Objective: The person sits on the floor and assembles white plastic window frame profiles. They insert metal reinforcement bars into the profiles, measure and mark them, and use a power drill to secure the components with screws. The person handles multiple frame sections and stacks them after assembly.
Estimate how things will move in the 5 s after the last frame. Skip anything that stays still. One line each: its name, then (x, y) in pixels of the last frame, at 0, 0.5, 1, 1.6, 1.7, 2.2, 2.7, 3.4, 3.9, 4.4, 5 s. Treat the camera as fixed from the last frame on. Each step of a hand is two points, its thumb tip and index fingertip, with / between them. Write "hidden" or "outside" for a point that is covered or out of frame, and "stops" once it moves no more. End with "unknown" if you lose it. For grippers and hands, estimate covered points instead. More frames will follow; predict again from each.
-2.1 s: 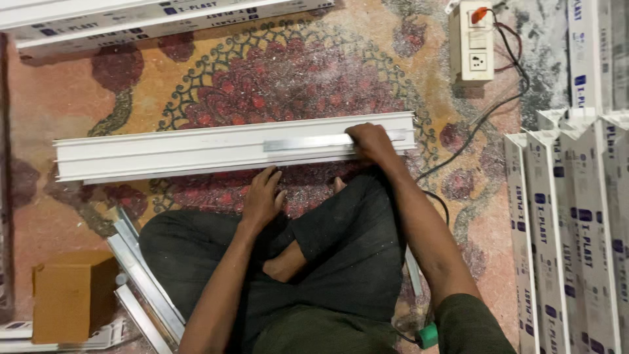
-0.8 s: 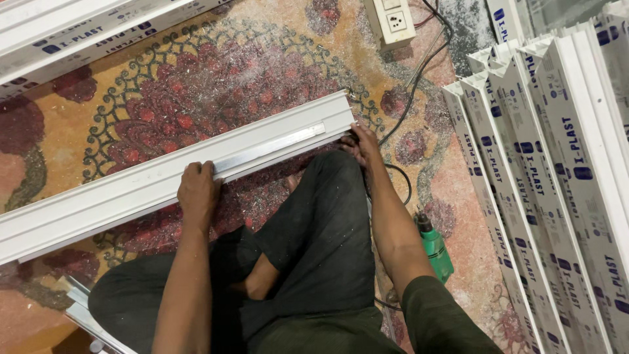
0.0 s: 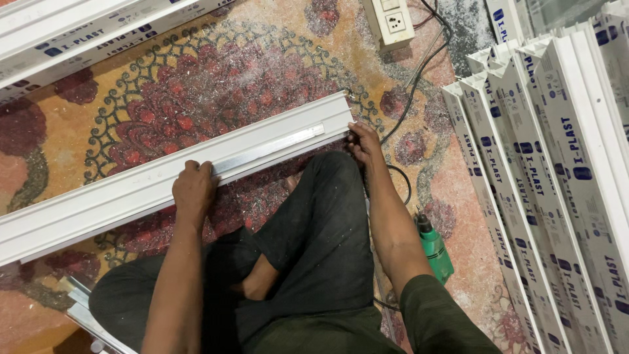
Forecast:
metal reinforcement bar: (258, 151) (264, 152) (245, 161) (214, 174) (199, 175) (155, 190) (159, 185) (156, 189) (162, 187) (189, 183) (189, 183)
left hand: (216, 179)/(207, 170) (208, 171)/(206, 166) (212, 180)/(203, 170) (169, 190)/(165, 184) (157, 198)/(147, 189) (114, 218)/(91, 214) (122, 216)/(94, 210) (122, 218)/(95, 213) (113, 211)/(95, 214) (150, 221)/(144, 222) (219, 240)/(206, 243)
right hand: (351, 124)/(352, 126) (325, 123)/(330, 110) (293, 140)/(293, 124) (289, 141)/(297, 131) (282, 148)/(286, 139) (246, 170)/(248, 147) (249, 175)/(249, 153) (246, 178)/(245, 155) (245, 171)/(250, 145) (396, 222)/(398, 215) (370, 241)/(369, 240)

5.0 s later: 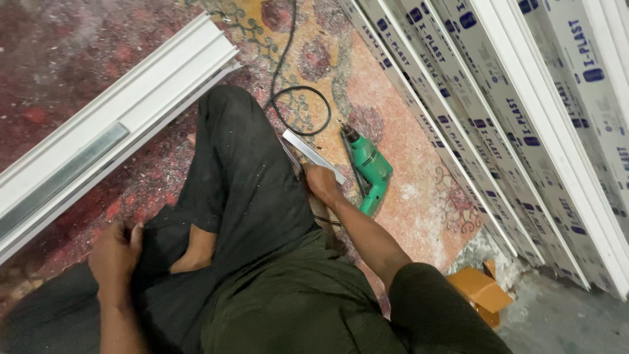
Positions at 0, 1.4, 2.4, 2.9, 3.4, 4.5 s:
metal reinforcement bar: (54, 185) (23, 194) (19, 190) outside outside outside
long thin metal rod: (313, 185) (203, 35) (230, 41) (235, 47) (233, 47) (229, 49)
left hand: (140, 227)/(127, 235) (113, 150)/(97, 141) (100, 145)/(92, 147) (61, 155)/(43, 140) outside outside
right hand: (308, 172)/(308, 172) (154, 90)/(153, 89) (169, 102)/(162, 99) (166, 96)/(169, 98) (170, 102)/(162, 101) (166, 95)/(160, 94)

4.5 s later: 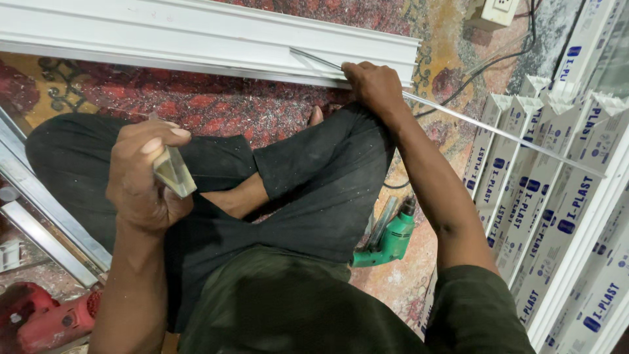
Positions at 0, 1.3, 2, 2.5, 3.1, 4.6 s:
white plastic frame profile: (187, 37) (187, 37) (187, 37) (187, 37) (251, 30) (240, 90)
metal reinforcement bar: (169, 162) (173, 175) (307, 161) (546, 148) (508, 99) (478, 193)
long thin metal rod: (442, 108) (407, 101) hidden hidden hidden hidden
left hand: (185, 179)/(160, 139) (187, 184)/(171, 151) (371, 218)/(400, 207) (501, 153)/(546, 142) (310, 74)/(339, 11) (302, 150)/(343, 103)
right hand: (353, 81)/(349, 74) (387, 89)/(388, 77) (402, 193)/(421, 184) (508, 119)/(510, 108) (505, 85)/(492, 81) (495, 192)/(486, 191)

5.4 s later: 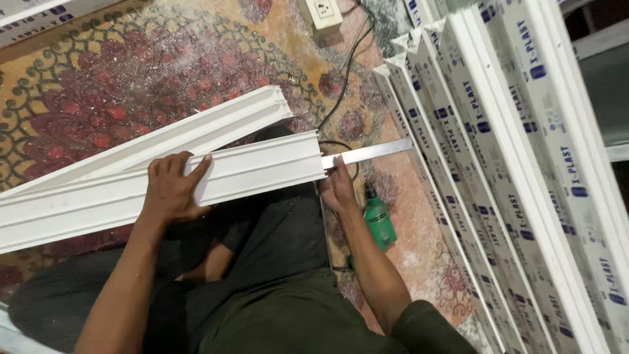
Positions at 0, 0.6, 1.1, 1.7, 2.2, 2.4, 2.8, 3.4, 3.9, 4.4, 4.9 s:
white plastic frame profile: (143, 195) (151, 191) (150, 191) (155, 193) (142, 193) (145, 192) (163, 188) (160, 190) (134, 194) stops
metal reinforcement bar: (354, 156) (354, 150) (327, 160) hidden hidden hidden hidden hidden hidden hidden hidden
long thin metal rod: hidden hidden hidden hidden hidden hidden hidden (354, 240) (304, 217) (307, 206) (319, 171)
left hand: (208, 206)/(208, 157) (210, 204)/(206, 156) (212, 206)/(207, 159) (212, 210)/(207, 162) (213, 211)/(203, 162) (212, 209)/(204, 160) (212, 206)/(206, 158) (221, 207)/(206, 177) (269, 230)/(266, 209) (204, 210)/(219, 208) (237, 219)/(215, 201)
right hand: (340, 153)/(324, 145) (400, 140)/(396, 140) (330, 159)/(329, 160) (322, 171)/(322, 167) (318, 170)/(316, 166) (315, 169)/(312, 165) (330, 163)/(323, 162) (354, 197)/(349, 201) (305, 228)/(296, 215) (314, 209)/(306, 199) (340, 164)/(338, 157)

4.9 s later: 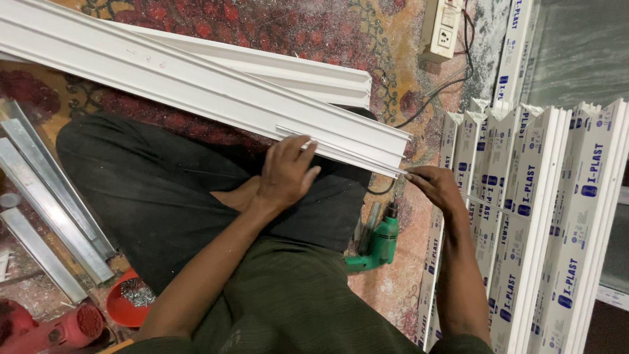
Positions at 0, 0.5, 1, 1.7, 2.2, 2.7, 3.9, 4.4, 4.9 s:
white plastic frame profile: (192, 84) (192, 84) (192, 84) (192, 84) (230, 104) (220, 115) (215, 127) stops
long thin metal rod: (403, 173) (398, 170) (400, 169) (416, 165) (531, 253) (502, 261) (452, 249) (439, 236) (436, 232)
left hand: (316, 171)/(312, 144) (318, 172)/(313, 138) (319, 171)/(317, 139) (328, 170)/(326, 133) (354, 166)/(384, 119) (349, 185)/(383, 143) (338, 205)/(376, 164) (340, 200)/(372, 161) (339, 198)/(370, 160)
right hand: (410, 178)/(409, 171) (403, 174)/(402, 169) (402, 171)/(400, 167) (419, 167)/(417, 167) (530, 255)/(529, 253) (502, 261)/(497, 258) (436, 244)/(433, 242) (410, 227)/(409, 226) (399, 220)/(398, 216)

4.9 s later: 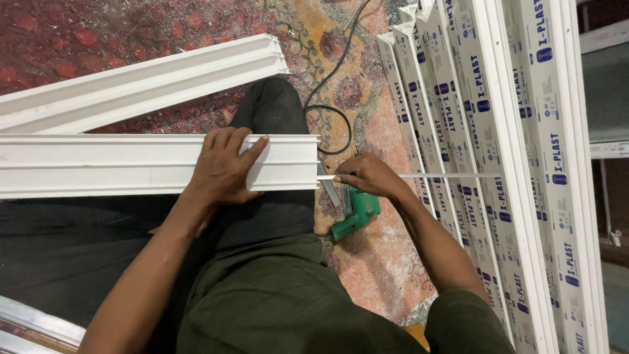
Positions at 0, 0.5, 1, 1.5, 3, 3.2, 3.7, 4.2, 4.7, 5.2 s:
white plastic frame profile: (143, 165) (140, 164) (141, 163) (141, 161) (146, 157) (101, 163) (2, 140) (25, 113) (59, 115) (165, 73)
long thin metal rod: (378, 176) (385, 176) (384, 176) (383, 174) (342, 218) hidden hidden hidden hidden hidden
left hand: (259, 188)/(264, 138) (259, 189)/(263, 138) (259, 189)/(262, 138) (260, 189)/(263, 136) (268, 179)/(270, 127) (267, 177)/(267, 125) (240, 116)/(219, 51) (113, 125)/(79, 65) (123, 131)/(87, 79) (123, 162)/(117, 160)
right hand: (336, 180)/(337, 176) (321, 180)/(323, 178) (319, 180)/(320, 176) (319, 179)/(318, 174) (350, 238)/(349, 238) (345, 205)/(343, 205) (284, 80)/(284, 69) (284, 47)/(284, 40) (287, 59)/(288, 57) (376, 199)/(376, 199)

